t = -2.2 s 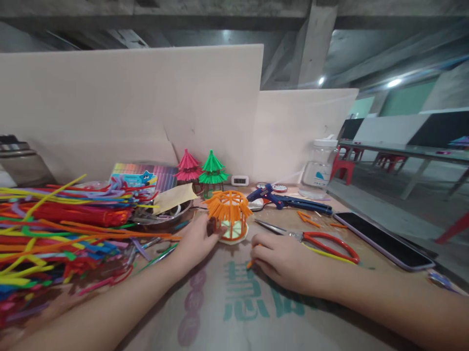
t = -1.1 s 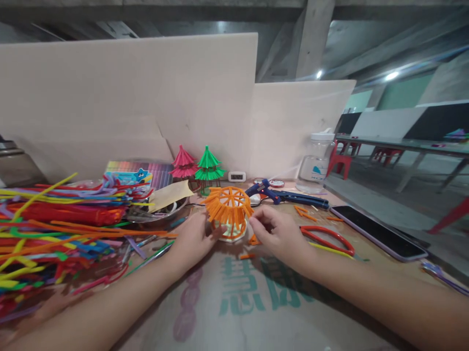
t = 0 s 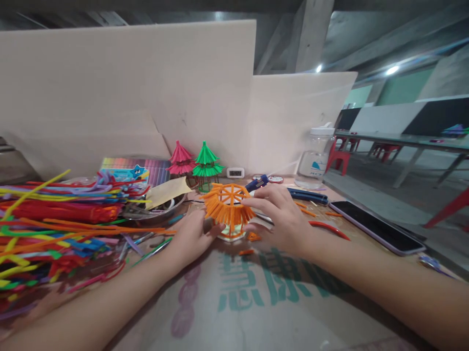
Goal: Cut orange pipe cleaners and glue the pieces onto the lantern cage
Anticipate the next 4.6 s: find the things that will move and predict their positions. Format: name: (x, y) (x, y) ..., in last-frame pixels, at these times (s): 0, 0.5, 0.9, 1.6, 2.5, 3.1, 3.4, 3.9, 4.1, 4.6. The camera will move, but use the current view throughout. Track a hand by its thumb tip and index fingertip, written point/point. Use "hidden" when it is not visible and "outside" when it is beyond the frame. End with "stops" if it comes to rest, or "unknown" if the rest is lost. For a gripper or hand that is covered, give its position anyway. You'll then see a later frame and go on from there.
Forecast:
blue hot glue gun: (257, 182) (257, 182) (257, 182) (257, 182) (257, 182) (262, 185) (259, 184) (274, 175) (288, 193) (287, 235)
left hand: (221, 224)/(220, 214) (222, 226)/(222, 215) (223, 226)/(223, 215) (220, 224)/(221, 222) (217, 224)/(219, 222) (219, 222)/(223, 215) (216, 225)/(226, 216) (214, 220)/(220, 207) (212, 218)/(215, 200) (213, 218)/(214, 200)
right hand: (245, 224)/(241, 205) (244, 223)/(242, 210) (241, 226)/(240, 204) (247, 221)/(247, 196) (246, 222)/(246, 198) (268, 194)/(270, 185) (259, 196)/(261, 190) (268, 186)/(264, 186) (277, 203)/(273, 201) (269, 248)/(281, 242)

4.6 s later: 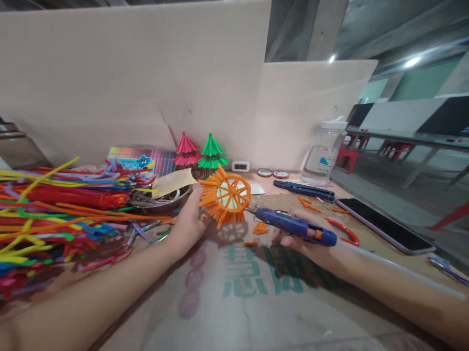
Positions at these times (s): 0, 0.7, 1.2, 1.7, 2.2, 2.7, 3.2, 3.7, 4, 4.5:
right hand: (274, 239)/(286, 234) (273, 237)/(286, 227) (273, 240)/(284, 229) (275, 239)/(282, 230) (274, 239)/(279, 232) (276, 238)/(277, 233) (274, 238)/(276, 232) (276, 239)/(279, 233) (278, 236)/(281, 222) (277, 235)/(279, 223)

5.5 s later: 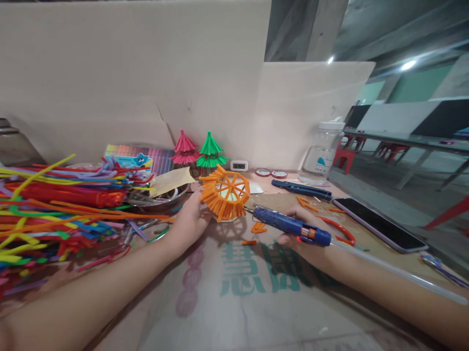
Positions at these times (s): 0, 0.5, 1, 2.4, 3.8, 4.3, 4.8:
blue hot glue gun: (291, 226) (293, 226) (292, 226) (265, 177) stops
short orange pipe cleaner piece: hidden hidden hidden hidden (288, 202) (262, 194) (256, 204)
right hand: (276, 236)/(281, 224) (276, 236)/(282, 225) (275, 237)/(279, 222) (272, 189)/(275, 189) (297, 201)/(296, 203) (267, 197)/(268, 199) (261, 210)/(262, 221)

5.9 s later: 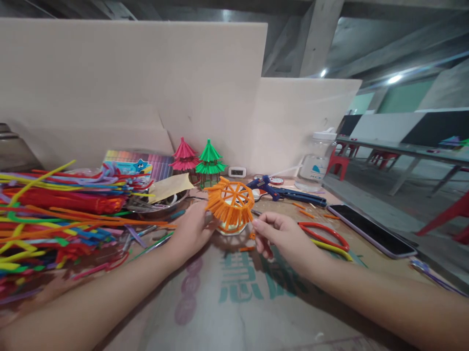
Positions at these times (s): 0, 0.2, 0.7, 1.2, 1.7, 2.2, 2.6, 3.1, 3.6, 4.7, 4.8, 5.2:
orange pipe cleaner lantern cage: (231, 205) (231, 205) (231, 206) (232, 207) (229, 206) (226, 208) (226, 207) (232, 210) (237, 202) (238, 210) stops
left hand: (216, 219)/(223, 205) (217, 219)/(223, 205) (217, 221)/(224, 206) (217, 220)/(224, 208) (218, 217)/(220, 209) (220, 217)/(218, 211) (226, 222)/(219, 207) (223, 225)/(223, 226) (215, 215)/(219, 206) (226, 226)/(228, 225) (226, 226)/(230, 226) (228, 230)/(228, 232)
right hand: (250, 219)/(258, 234) (250, 217)/(257, 234) (253, 215)/(251, 223) (251, 217)/(252, 225) (262, 205)/(258, 220) (248, 219)/(252, 226) (249, 220)/(256, 236) (251, 225)/(246, 223) (249, 227)/(245, 228) (253, 221)/(246, 218) (255, 217)/(251, 224) (255, 218)/(253, 224)

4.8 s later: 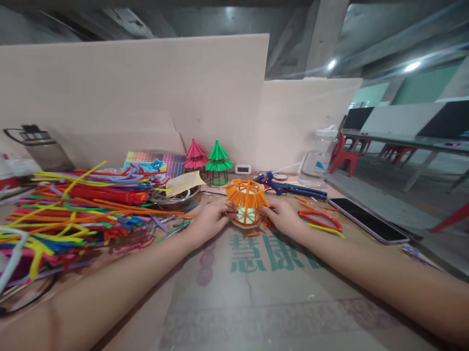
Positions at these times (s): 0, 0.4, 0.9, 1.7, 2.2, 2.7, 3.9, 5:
orange pipe cleaner lantern cage: (246, 203) (245, 202) (242, 200) (237, 200) (240, 201) (243, 201) stops
right hand: (260, 208)/(256, 213) (260, 209)/(258, 214) (257, 210)/(256, 215) (254, 214)/(249, 214) (259, 208)/(255, 207) (256, 213)/(248, 195) (254, 218)/(249, 195) (256, 213)/(251, 195)

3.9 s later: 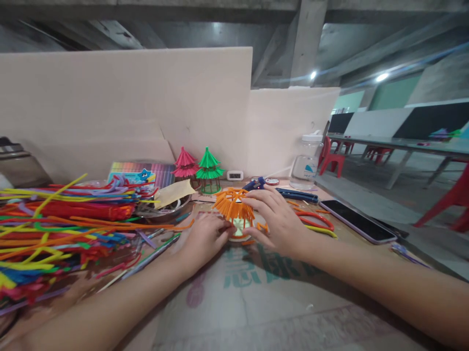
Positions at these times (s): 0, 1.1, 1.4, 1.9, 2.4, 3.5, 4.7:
orange pipe cleaner lantern cage: (236, 213) (237, 213) (237, 213) (230, 208) (231, 207) (230, 212) (228, 203)
blue hot glue gun: (254, 184) (254, 184) (254, 184) (254, 184) (261, 185) (274, 184) (278, 220)
left hand: (232, 230)/(233, 233) (233, 231)/(233, 233) (233, 231)/(233, 232) (218, 216)/(218, 221) (222, 221)/(220, 209) (220, 224)/(223, 216) (219, 216)/(220, 198)
right hand: (246, 228)/(240, 204) (249, 223)/(243, 204) (247, 221)/(242, 202) (255, 211)/(259, 214) (270, 195)/(277, 203) (270, 197)/(267, 199) (269, 233)/(277, 233)

